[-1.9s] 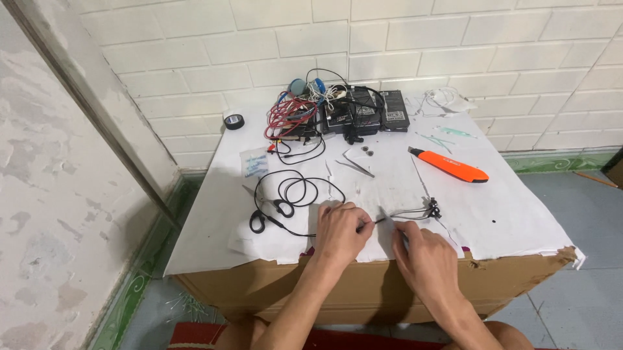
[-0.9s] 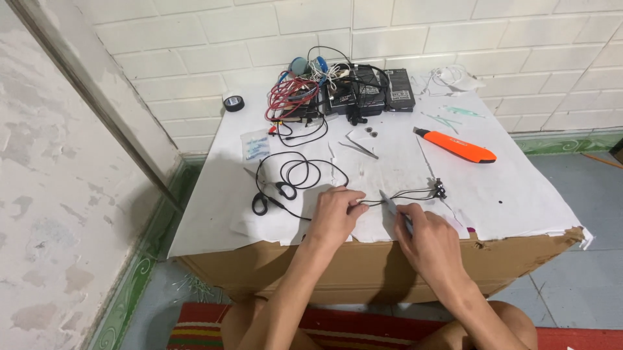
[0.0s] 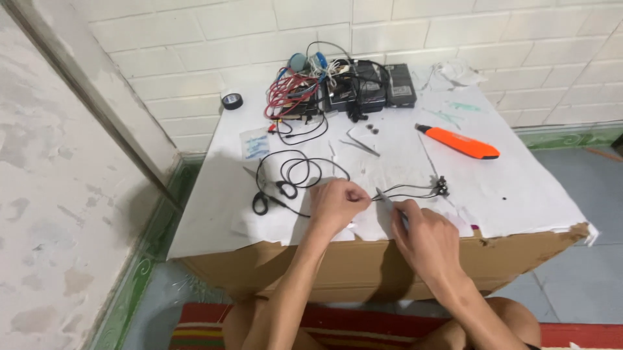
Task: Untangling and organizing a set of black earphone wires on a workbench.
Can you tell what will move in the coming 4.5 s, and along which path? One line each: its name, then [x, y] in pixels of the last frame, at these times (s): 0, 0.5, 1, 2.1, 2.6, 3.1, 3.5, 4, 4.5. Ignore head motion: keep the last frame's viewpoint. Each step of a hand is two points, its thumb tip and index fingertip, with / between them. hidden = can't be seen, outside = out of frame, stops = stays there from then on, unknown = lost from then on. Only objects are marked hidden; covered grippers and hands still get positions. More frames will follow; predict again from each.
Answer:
blue-gray utility knife: [399, 214] [399, 213] [395, 210] [396, 209] [394, 209] [392, 212] [393, 210] [381, 215] [397, 216]
left hand: [367, 201]/[364, 199] [368, 199]/[367, 199] [367, 199]/[366, 198] [368, 198]/[365, 198] [358, 216]/[366, 203] [357, 204]/[360, 201] [360, 203]/[359, 201] stops
right hand: [395, 214]/[398, 208] [392, 213]/[396, 205] [393, 215]/[395, 206] [392, 212]/[395, 205] [391, 212]/[395, 206] [390, 215]/[393, 208] [391, 213]/[395, 207] [378, 217]/[383, 210] [389, 213]/[394, 208]

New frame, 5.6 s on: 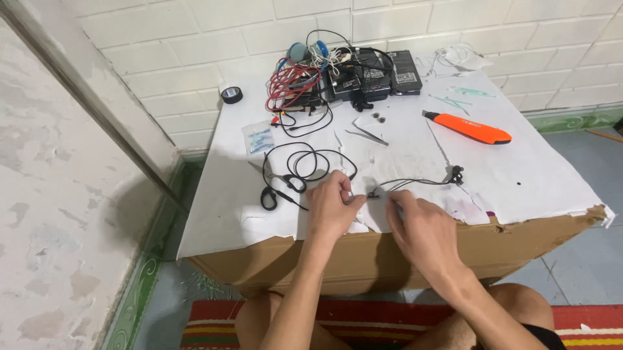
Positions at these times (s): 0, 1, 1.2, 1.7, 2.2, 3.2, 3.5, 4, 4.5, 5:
blue-gray utility knife: [398, 209] [394, 208] [388, 211] [404, 205] [411, 206] [406, 204] [424, 205] [409, 215] [413, 212] [422, 201]
left hand: [362, 201]/[347, 193] [354, 196]/[344, 193] [348, 197]/[346, 184] [345, 205]/[346, 188] [346, 203]/[348, 200] [357, 189]/[346, 190] [356, 185]/[349, 190] [350, 199]/[350, 200] stops
right hand: [387, 208]/[391, 202] [392, 207]/[396, 200] [385, 206]/[390, 198] [402, 207]/[406, 198] [401, 203]/[403, 194] [405, 206]/[409, 198] [417, 200]/[424, 192] [408, 216]/[411, 206] [404, 211]/[407, 199] [416, 200]/[416, 194]

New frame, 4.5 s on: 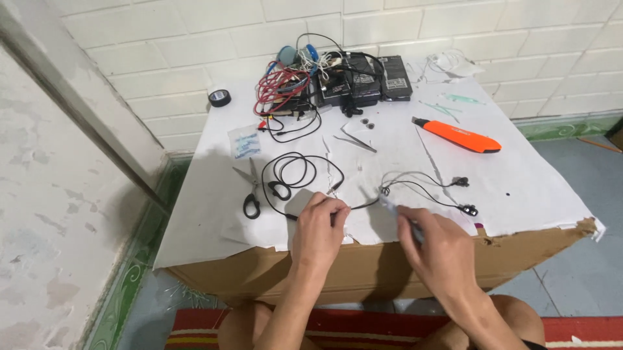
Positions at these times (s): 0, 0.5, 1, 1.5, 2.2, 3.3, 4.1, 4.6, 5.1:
blue-gray utility knife: [409, 224] [419, 212] [406, 214] [397, 208] [377, 221] [393, 220] [397, 216] stops
right hand: [400, 223]/[403, 210] [412, 211]/[413, 204] [403, 215]/[407, 210] [399, 215]/[402, 206] [378, 227]/[377, 218] [385, 223]/[386, 215] [390, 220]/[391, 212] [401, 220]/[404, 213] [393, 219]/[397, 208]

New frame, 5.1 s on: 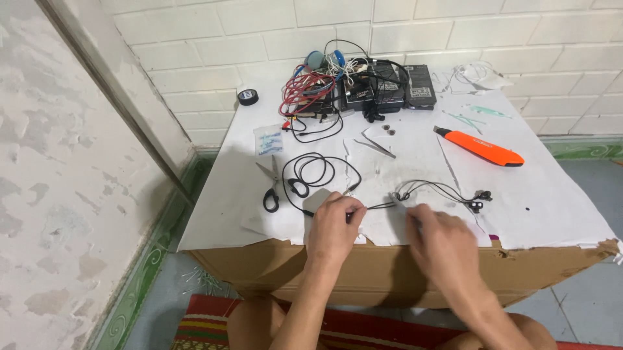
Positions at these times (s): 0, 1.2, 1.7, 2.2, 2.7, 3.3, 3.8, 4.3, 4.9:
blue-gray utility knife: [415, 222] [421, 217] [419, 228] [415, 225] [424, 220] [409, 234] [408, 228] [409, 223] [406, 232]
left hand: [361, 212]/[360, 214] [342, 209]/[332, 208] [361, 217]/[360, 215] [356, 218]/[358, 218] [357, 222]/[358, 218] [356, 216]/[355, 218] stops

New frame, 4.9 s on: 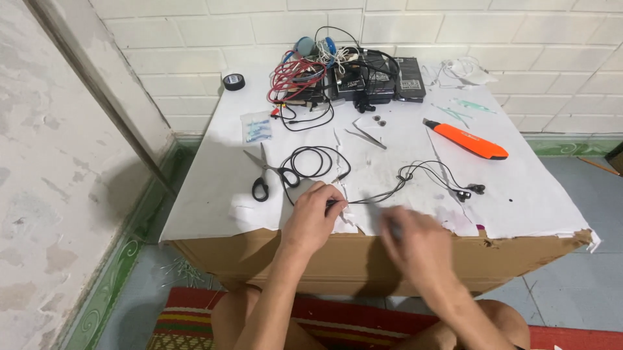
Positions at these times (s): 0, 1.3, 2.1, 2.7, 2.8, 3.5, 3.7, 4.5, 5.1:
blue-gray utility knife: [391, 225] [380, 221] [381, 220] [386, 219] [366, 215] [385, 225] [384, 227] [423, 216] [442, 232]
left hand: [341, 205]/[339, 207] [342, 207]/[339, 203] [333, 205]/[336, 191] [336, 207]/[340, 204] [335, 207]/[340, 206] [340, 206]/[344, 204] [339, 205]/[343, 203] [339, 204]/[341, 194] [366, 212]/[359, 212]
right hand: [386, 223]/[391, 214] [381, 223]/[382, 216] [374, 214]/[379, 208] [380, 219]/[385, 210] [369, 221]/[374, 213] [380, 225]/[385, 216] [384, 228]/[388, 221] [418, 219]/[425, 215] [430, 223]/[431, 213]

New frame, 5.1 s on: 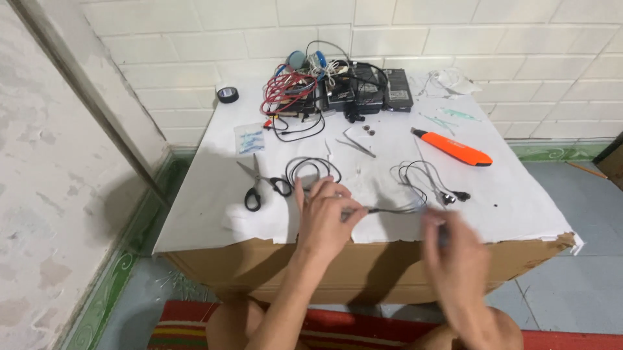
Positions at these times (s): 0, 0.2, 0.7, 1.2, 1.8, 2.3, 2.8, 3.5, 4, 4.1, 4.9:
black wired earphones: [370, 206] [376, 201] [381, 200] [379, 201] [378, 204] [376, 202] [380, 201] [378, 201] [382, 204] [380, 204] [380, 160]
blue-gray utility knife: [440, 231] [394, 230] [388, 225] [402, 218] [408, 227] [398, 227] [404, 225] [457, 226] [503, 192] [502, 194] [504, 197]
left hand: [366, 213]/[360, 213] [370, 213]/[366, 211] [368, 213]/[367, 211] [365, 212]/[366, 214] [365, 215]/[365, 216] [363, 212]/[364, 213] [363, 212]/[364, 211] [362, 213]/[362, 212] [370, 215]/[371, 207] [373, 218]/[372, 206] [396, 156]/[393, 158]
right hand: [428, 223]/[430, 213] [394, 232]/[399, 228] [388, 228]/[392, 221] [401, 223]/[407, 218] [399, 225]/[403, 219] [400, 229]/[405, 226] [396, 225]/[402, 221] [448, 224]/[450, 214] [503, 197]/[509, 192] [503, 188]/[512, 178] [379, 106]/[384, 87]

